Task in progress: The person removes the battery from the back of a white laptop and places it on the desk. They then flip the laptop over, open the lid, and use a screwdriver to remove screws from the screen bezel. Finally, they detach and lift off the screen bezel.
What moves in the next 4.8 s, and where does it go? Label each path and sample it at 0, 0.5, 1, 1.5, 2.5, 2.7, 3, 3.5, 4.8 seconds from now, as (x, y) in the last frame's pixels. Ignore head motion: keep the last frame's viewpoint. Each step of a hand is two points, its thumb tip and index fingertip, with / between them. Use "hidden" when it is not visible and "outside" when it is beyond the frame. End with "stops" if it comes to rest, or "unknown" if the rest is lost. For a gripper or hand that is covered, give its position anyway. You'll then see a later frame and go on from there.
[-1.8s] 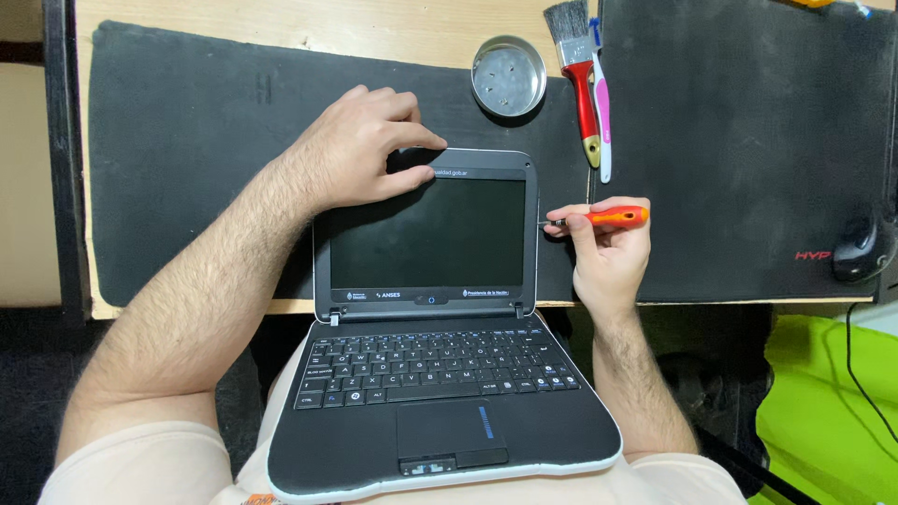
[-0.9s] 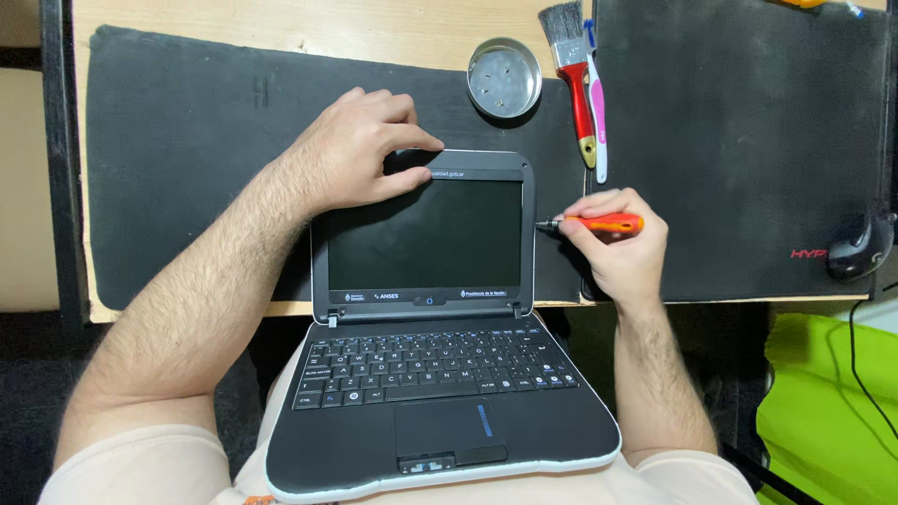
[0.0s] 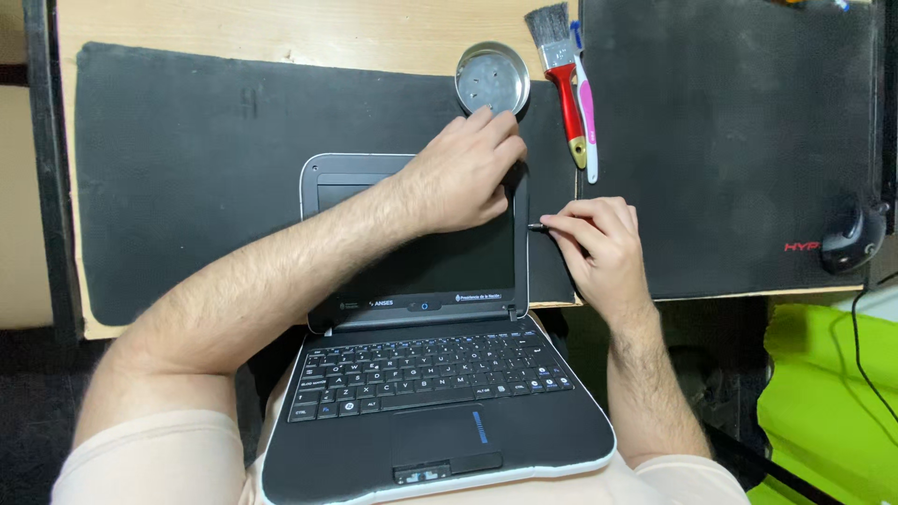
orange-handled screwdriver: (544, 227) (548, 237) (597, 233) (605, 215) (589, 234) (586, 234) (575, 239) (591, 233) (591, 247)
left hand: (498, 191)/(513, 159) (509, 194)/(514, 157) (510, 184)/(516, 156) (510, 188)/(513, 158) (514, 187)/(520, 160) (515, 186)/(519, 160) (515, 185)/(520, 160) (512, 185)/(521, 159) (507, 183)/(519, 158)
right hand: (554, 222)/(545, 221) (559, 236)/(549, 236) (583, 235)/(610, 232) (597, 208)/(610, 198) (557, 232)/(578, 226) (550, 234)/(571, 227) (540, 241)/(562, 231) (557, 235)/(576, 225) (558, 249)/(576, 239)

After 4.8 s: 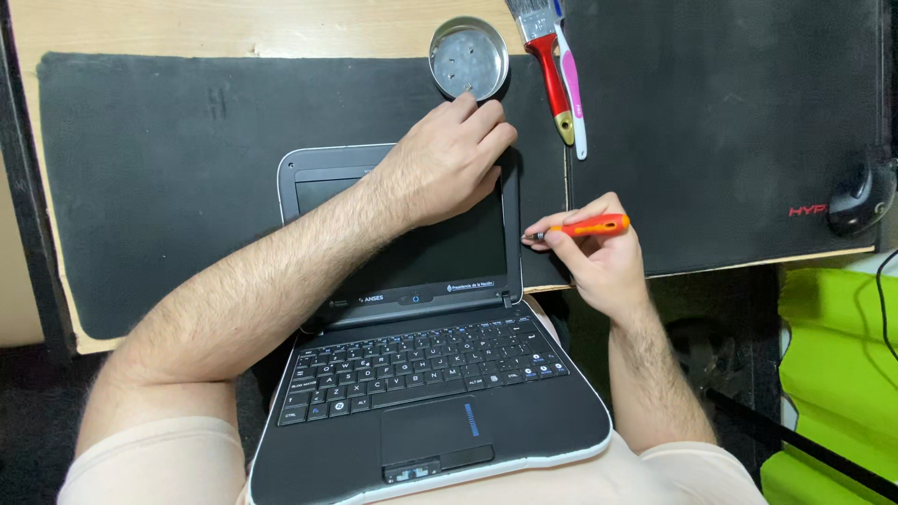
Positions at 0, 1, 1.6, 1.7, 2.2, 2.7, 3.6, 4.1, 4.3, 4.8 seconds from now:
orange-handled screwdriver: (582, 227) (571, 63) (499, 64) (487, 64) (455, 84) (450, 101) (339, 86) (348, 101) (351, 100) (344, 60)
left hand: (492, 166)/(502, 140) (541, 227)/(535, 204) (544, 224)/(532, 181) (542, 230)/(539, 172) (542, 222)/(551, 153) (539, 219)/(542, 168) (540, 195)/(510, 124) (533, 192)/(514, 126) (532, 187)/(508, 135) (519, 185)/(480, 111)
right hand: (548, 231)/(566, 220) (528, 75)/(561, 44) (483, 93)/(497, 37) (471, 88)/(486, 49) (445, 105)/(448, 65) (441, 123)/(444, 91) (340, 113)/(329, 76) (347, 132)/(339, 89) (348, 131)/(344, 92) (339, 89)/(323, 29)

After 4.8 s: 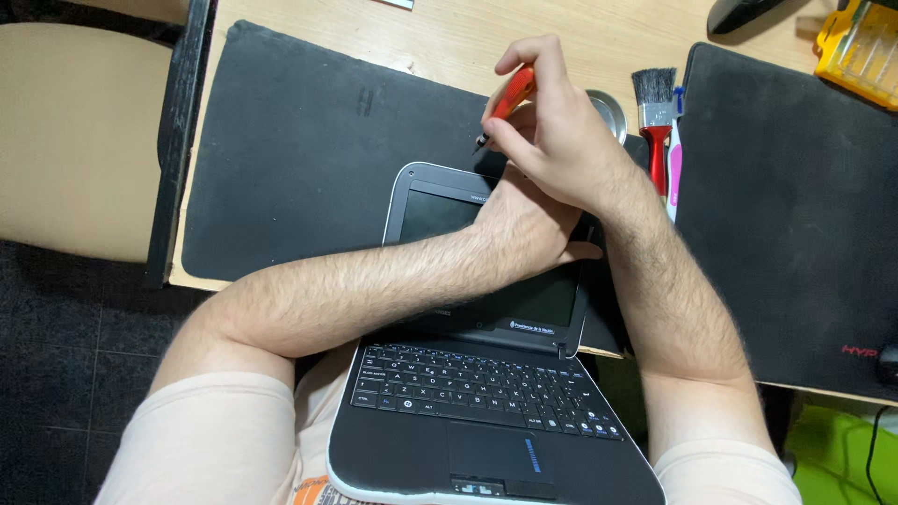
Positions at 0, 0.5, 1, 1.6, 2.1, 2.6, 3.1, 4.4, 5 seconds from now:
orange-handled screwdriver: (507, 102) (449, 116) (449, 131) (492, 66) (517, 56) (420, 136) (398, 134) (391, 140) (390, 134)
left hand: (600, 248)/(583, 172) (579, 254)/(552, 187) (580, 251)/(559, 182) (564, 232)/(519, 176) (446, 153)/(448, 169) (429, 130)/(439, 149) (401, 158)/(419, 173) (406, 131)/(437, 141) (404, 135)/(409, 147)
right hand: (491, 124)/(502, 74) (441, 139)/(442, 101) (439, 154)/(444, 122) (471, 90)/(486, 18) (486, 84)/(503, 23) (403, 161)/(414, 126) (391, 161)/(389, 126) (391, 172)/(389, 131) (390, 163)/(381, 114)

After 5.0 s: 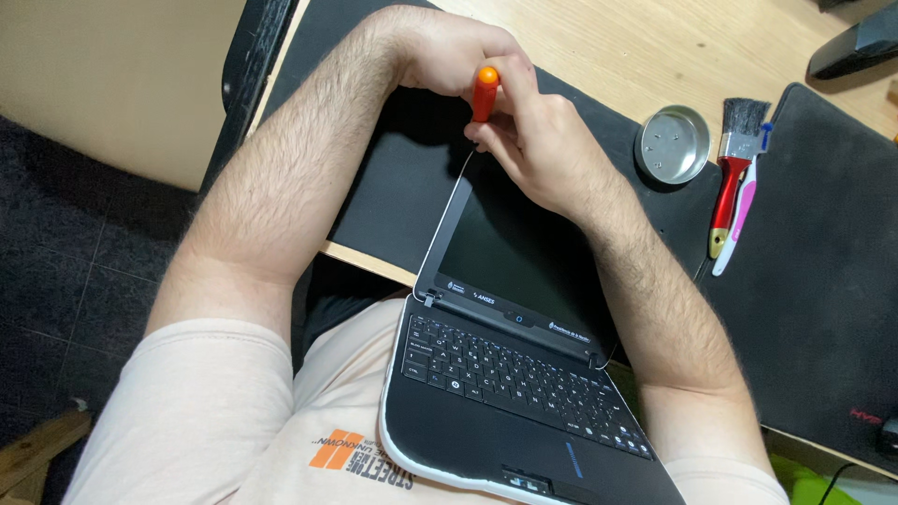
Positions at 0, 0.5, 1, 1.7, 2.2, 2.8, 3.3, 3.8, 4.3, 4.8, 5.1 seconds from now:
orange-handled screwdriver: (483, 102) (483, 114) (489, 138) (457, 159) (471, 146) (468, 170) (447, 173) (445, 169) (441, 180) (456, 175) (432, 202)
left hand: (491, 107)/(494, 121) (493, 106)/(519, 122) (486, 132)/(528, 119) (473, 108)/(519, 110) (494, 124)/(522, 116) (492, 117)/(522, 115) (490, 117)/(521, 113) (489, 117)/(522, 112) (490, 116)/(523, 112) (502, 129)/(518, 120) (492, 130)/(515, 122)
right hand: (473, 132)/(481, 79) (473, 144)/(485, 110) (471, 166)/(484, 131) (451, 190)/(465, 166) (454, 176)/(468, 145) (457, 194)/(462, 164) (437, 203)/(454, 181) (437, 201)/(456, 183) (436, 209)/(449, 184) (441, 208)/(462, 185) (424, 231)/(441, 210)

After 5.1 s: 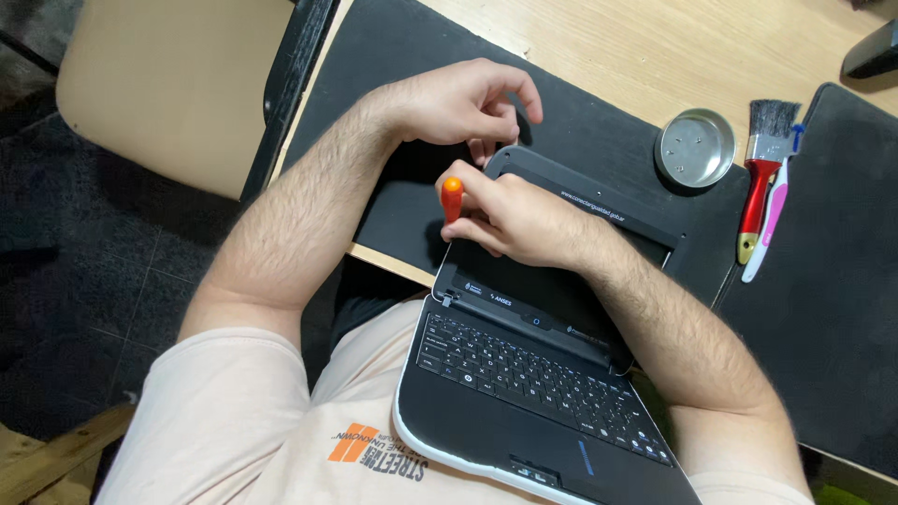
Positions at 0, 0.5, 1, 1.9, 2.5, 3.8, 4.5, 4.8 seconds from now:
orange-handled screwdriver: (450, 203) (446, 223) (439, 222) (655, 198) (730, 321) (720, 368) (705, 372) (695, 378)
left hand: (510, 135)/(532, 127) (507, 138)/(540, 130) (507, 137)/(540, 131) (558, 184)/(554, 163) (577, 211)/(579, 171) (684, 240)/(699, 222) (672, 240)/(680, 220) (674, 239)/(681, 220)
right hand: (443, 231)/(459, 211) (444, 247)/(447, 222) (431, 253)/(445, 227) (624, 229)/(621, 205) (680, 319)/(705, 323) (688, 354)/(715, 351) (666, 360)/(711, 367) (654, 366)/(698, 368)

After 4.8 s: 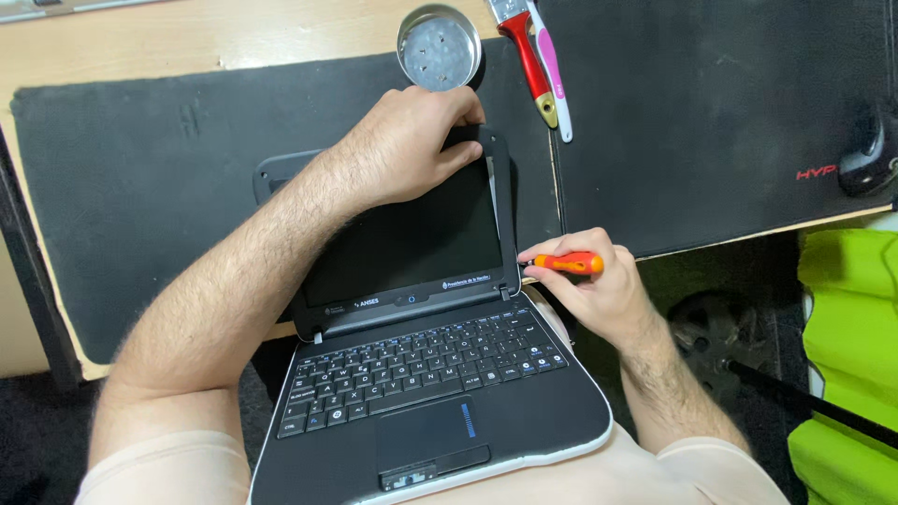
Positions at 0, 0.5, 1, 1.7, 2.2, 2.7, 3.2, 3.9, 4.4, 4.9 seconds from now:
orange-handled screwdriver: (564, 262) (585, 246) (500, 232) (320, 250) (334, 249) (357, 254) (394, 238) (409, 231) (429, 242) (558, 168)
small black and white laptop: (417, 328) (418, 327) (413, 330) (399, 336) stops
black screen bezel: (396, 224) (396, 223) (391, 232) (378, 234) (375, 235) (380, 233) stops
left hand: (476, 149)/(473, 126) (471, 171)/(477, 124) (337, 173)/(356, 142) (316, 143)/(336, 126) (318, 148)/(337, 129) (322, 176)/(352, 144) (322, 177)/(352, 147) (325, 175)/(351, 143) (323, 176)/(352, 146) (279, 213)/(287, 177)
right hand: (528, 273)/(560, 252) (549, 255)/(575, 239) (480, 252)/(504, 222) (313, 270)/(325, 220) (335, 277)/(322, 230) (356, 280)/(350, 234) (394, 260)/(381, 213) (408, 253)/(399, 205) (426, 264)/(421, 216) (549, 178)/(571, 140)

